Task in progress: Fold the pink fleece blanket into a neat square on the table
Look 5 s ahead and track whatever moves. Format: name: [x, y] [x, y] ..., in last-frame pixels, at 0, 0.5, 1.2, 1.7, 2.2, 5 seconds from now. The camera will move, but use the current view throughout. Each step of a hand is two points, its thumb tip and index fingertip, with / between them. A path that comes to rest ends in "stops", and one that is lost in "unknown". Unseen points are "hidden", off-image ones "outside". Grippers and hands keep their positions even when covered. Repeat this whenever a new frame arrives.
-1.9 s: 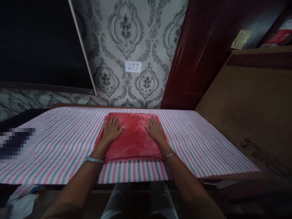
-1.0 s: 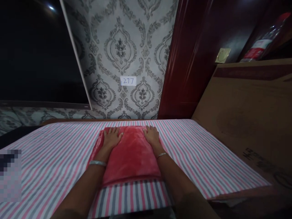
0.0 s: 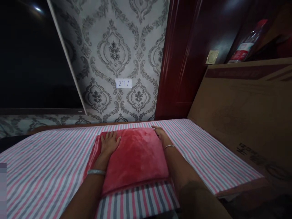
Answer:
left hand: [119, 137]/[116, 132] [119, 137]/[116, 132] [119, 137]/[116, 132] [118, 138]/[113, 133] [101, 153]/[98, 147] [89, 182]/[90, 163]
right hand: [150, 131]/[150, 127] [151, 130]/[149, 130] [148, 122]/[147, 121] [142, 133]/[144, 130] [147, 135]/[149, 130] unknown

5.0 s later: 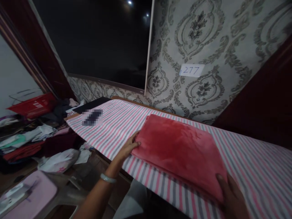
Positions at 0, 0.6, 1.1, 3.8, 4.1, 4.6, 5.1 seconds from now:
pink fleece blanket: [179, 150] [175, 146] [175, 148] [171, 147] [172, 147] [172, 145] [166, 142]
left hand: [141, 143]/[142, 130] [143, 140]/[141, 128] [142, 140]/[135, 128] [150, 113]/[151, 117] [151, 116]/[151, 116] [149, 115]/[149, 115] [150, 114]/[149, 112]

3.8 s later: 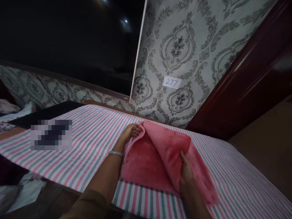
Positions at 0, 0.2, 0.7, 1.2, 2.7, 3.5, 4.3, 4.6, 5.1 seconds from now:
left hand: [139, 124]/[139, 127] [140, 127]/[139, 126] [137, 125]/[135, 125] [139, 125]/[136, 122] [145, 124]/[140, 129] [142, 123]/[140, 124] [142, 127]/[140, 128] [145, 130]/[142, 129] [145, 128]/[143, 127]
right hand: [180, 152]/[169, 150] [161, 160]/[160, 164] unknown

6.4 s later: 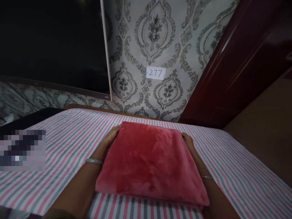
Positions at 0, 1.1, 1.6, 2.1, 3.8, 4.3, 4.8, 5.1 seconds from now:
pink fleece blanket: [151, 159] [149, 159] [149, 159] [148, 158] [145, 158] [147, 158] stops
left hand: [126, 126]/[128, 128] [130, 133]/[128, 129] [129, 130]/[126, 130] unknown
right hand: [177, 137]/[176, 137] [179, 140]/[175, 139] [181, 139]/[178, 135] [178, 137]/[177, 135] [177, 130]/[176, 134] [180, 130]/[175, 134] stops

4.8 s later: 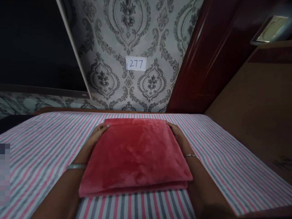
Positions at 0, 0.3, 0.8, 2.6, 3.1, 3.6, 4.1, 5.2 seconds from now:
pink fleece blanket: [136, 154] [136, 154] [135, 154] [139, 156] [140, 159] [141, 161] [140, 163] [142, 158]
left hand: [111, 125]/[110, 126] [111, 126]/[109, 126] [110, 125]/[109, 126] [100, 158]/[102, 160] [91, 178]/[95, 172] [87, 203]/[96, 185] [83, 202]/[91, 185] [85, 198]/[88, 188]
right hand: [165, 122]/[164, 127] [165, 123]/[165, 126] [167, 125]/[164, 127] [188, 162]/[180, 163] [191, 175]/[189, 178] [191, 184]/[189, 182] [193, 184]/[193, 186] [190, 191]/[185, 182]

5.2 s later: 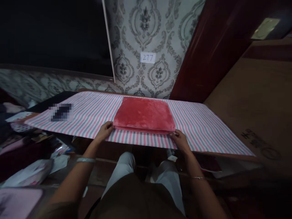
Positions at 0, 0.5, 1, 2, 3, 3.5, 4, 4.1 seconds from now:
left hand: [115, 127]/[115, 125] [116, 126]/[115, 127] [114, 125]/[114, 125] [114, 126]/[114, 120] [117, 124]/[116, 122] [114, 122]/[114, 120] [135, 114]/[131, 108] [134, 116]/[131, 109]
right hand: [170, 134]/[169, 132] [167, 131]/[169, 132] [172, 129]/[174, 132] [172, 133]/[172, 125] [171, 128]/[171, 132] [173, 127]/[173, 130] [155, 115]/[157, 109] [155, 118]/[157, 112]

